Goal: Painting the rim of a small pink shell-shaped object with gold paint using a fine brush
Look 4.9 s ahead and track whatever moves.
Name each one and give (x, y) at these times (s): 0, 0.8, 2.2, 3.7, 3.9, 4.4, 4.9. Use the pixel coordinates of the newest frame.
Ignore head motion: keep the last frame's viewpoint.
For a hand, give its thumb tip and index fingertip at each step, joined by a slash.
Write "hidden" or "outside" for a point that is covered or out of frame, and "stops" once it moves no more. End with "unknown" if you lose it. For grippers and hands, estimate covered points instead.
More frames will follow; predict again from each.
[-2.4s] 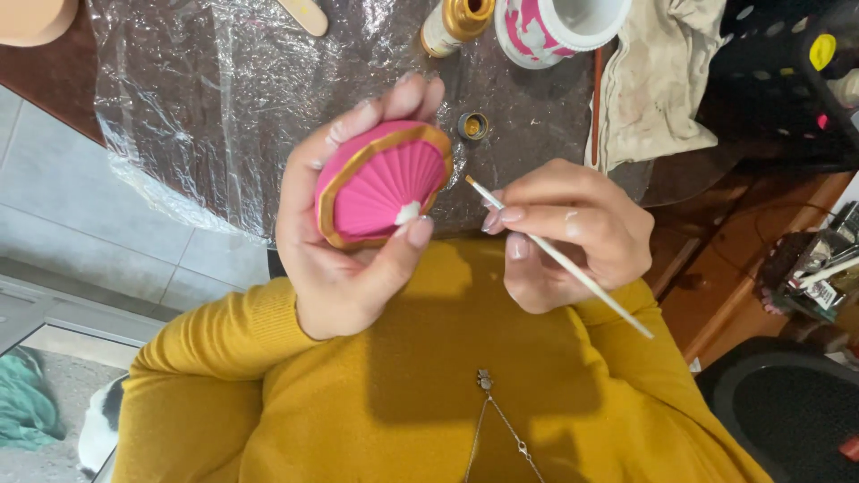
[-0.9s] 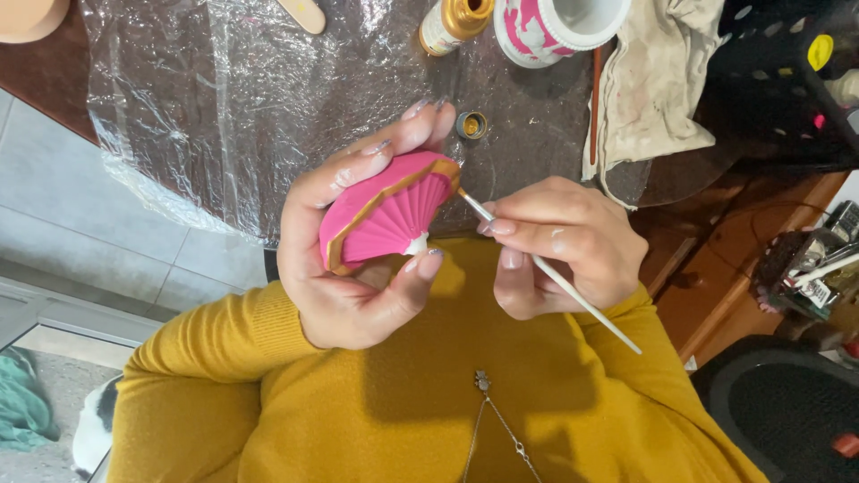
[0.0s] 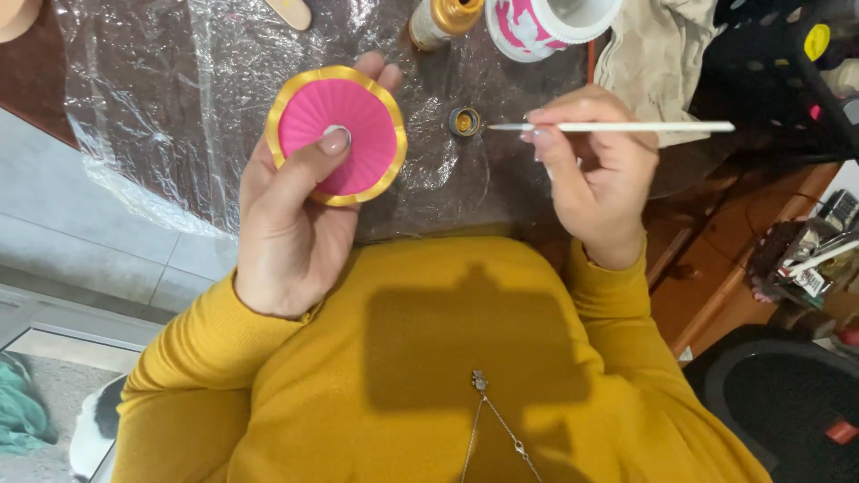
pink ridged lid with gold rim: (337, 136) (344, 139) (359, 181) (349, 173) (352, 173) (355, 173) (363, 183)
fine white paintbrush: (611, 127) (538, 113) (521, 245) (507, 247) (508, 246) (525, 258) (519, 259)
left hand: (344, 138)/(344, 75) (361, 144)/(340, 75) (401, 219)/(356, 120) (388, 205)/(337, 103) (391, 205)/(340, 102) (390, 209)/(346, 100) (402, 220)/(364, 119)
right hand: (541, 121)/(535, 120) (489, 119)/(486, 120) (488, 228)/(492, 215) (481, 231)/(485, 221) (483, 228)/(489, 219) (491, 243)/(493, 235) (489, 241)/(494, 233)

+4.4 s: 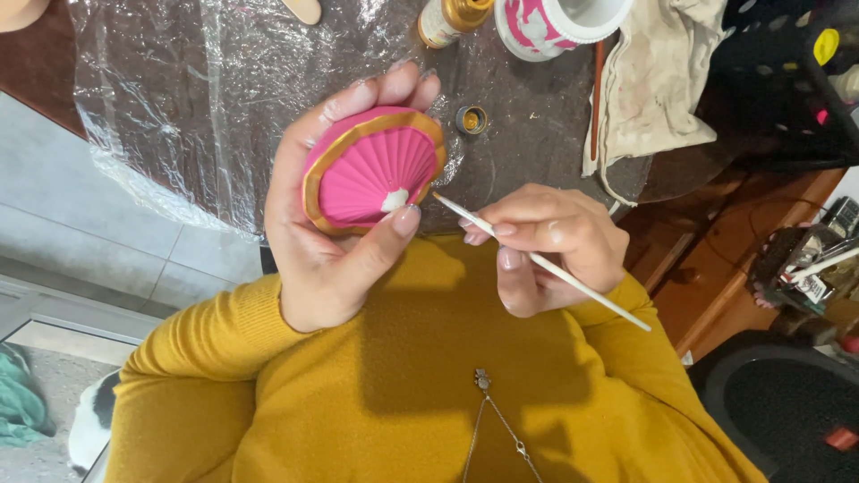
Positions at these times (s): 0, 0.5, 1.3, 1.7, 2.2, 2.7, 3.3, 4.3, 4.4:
pink ridged lid with gold rim: (373, 170) (381, 181) (374, 134) (394, 125) (452, 159) (455, 187) (451, 191) (444, 188) (445, 186)
fine white paintbrush: (541, 262) (534, 263) (649, 233) (565, 166) (690, 154) (675, 247) (630, 270) (618, 268) (624, 280)
left hand: (407, 208)/(368, 95) (419, 219)/(386, 115) (377, 139)/(385, 75) (410, 167)/(375, 40) (465, 207)/(435, 109) (487, 237)/(465, 123) (478, 242)/(465, 128) (465, 233)/(448, 124) (471, 230)/(450, 121)
right hand: (506, 246)/(508, 238) (504, 243)/(509, 235) (638, 225)/(648, 209) (550, 187)/(517, 125) (654, 135)/(635, 64) (606, 212)/(605, 199) (564, 223)/(559, 211) (549, 226)/(551, 209) (557, 237)/(557, 219)

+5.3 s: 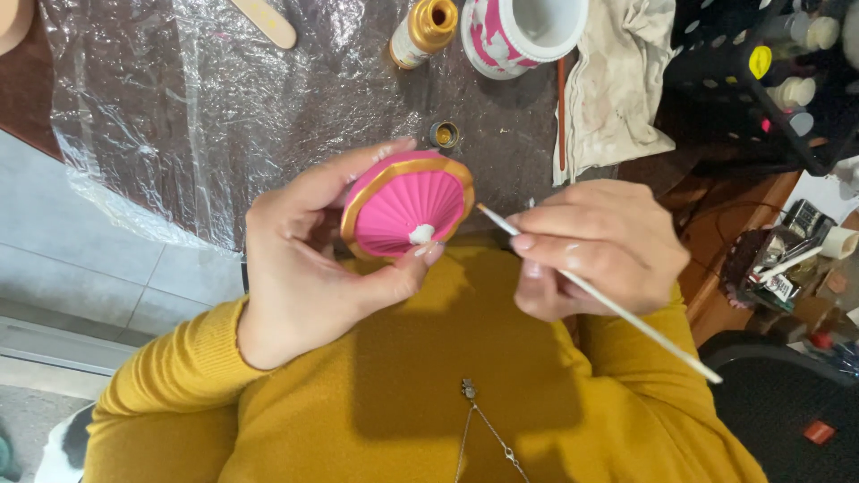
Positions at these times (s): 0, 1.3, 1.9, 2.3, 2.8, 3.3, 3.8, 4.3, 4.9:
pink ridged lid with gold rim: (408, 204) (382, 170) (392, 184) (390, 186) (390, 185) (388, 184) (388, 185) (401, 190) (403, 190)
fine white paintbrush: (597, 293) (522, 142) (541, 246) (535, 243) (543, 240) (540, 248) (545, 257) (596, 216) (604, 222)
left hand: (432, 252)/(403, 148) (412, 199)/(373, 121) (426, 218)/(386, 135) (424, 221)/(384, 138) (426, 220)/(382, 139) (420, 220)/(377, 137) (422, 220)/(380, 136) (427, 232)/(394, 144) (427, 232)/(391, 143)
right hand: (528, 248)/(520, 250) (472, 139)/(463, 138) (501, 208)/(482, 199) (496, 208)/(478, 195) (499, 206)/(486, 192) (500, 215)/(482, 199) (497, 225)/(482, 214) (520, 197)/(498, 196) (533, 194)/(511, 189)

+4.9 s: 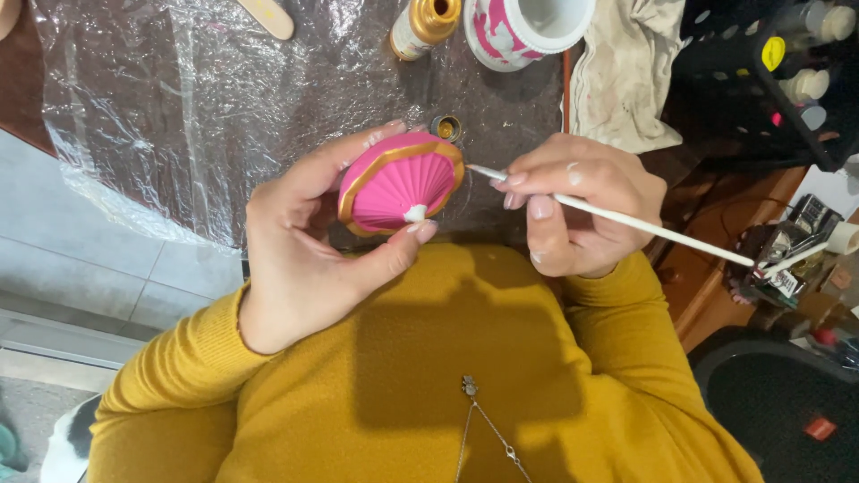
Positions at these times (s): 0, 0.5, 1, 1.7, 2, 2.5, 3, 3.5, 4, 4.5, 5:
pink ridged lid with gold rim: (401, 182) (364, 154) (365, 158) (371, 165) stops
fine white paintbrush: (609, 215) (545, 150) (513, 137) (532, 229) (514, 236) (518, 239) (521, 243) (525, 243) (525, 248) (504, 264) (534, 242)
left hand: (427, 226)/(389, 133) (389, 182)/(325, 116) (393, 187)/(327, 121) (402, 197)/(321, 138) (400, 200)/(322, 142) (402, 201)/(320, 141) (402, 201)/(320, 141) (404, 201)/(323, 143) (404, 204)/(322, 141) (402, 201)/(320, 141) (407, 208)/(324, 146)
right hand: (536, 186)/(513, 181) (492, 136)/(477, 144) (474, 132)/(459, 133) (506, 208)/(489, 192) (487, 213)/(473, 196) (489, 216)/(474, 198) (490, 222)/(476, 200) (493, 220)/(476, 200) (488, 225)/(471, 205) (476, 243)/(455, 221) (488, 219)/(467, 215)

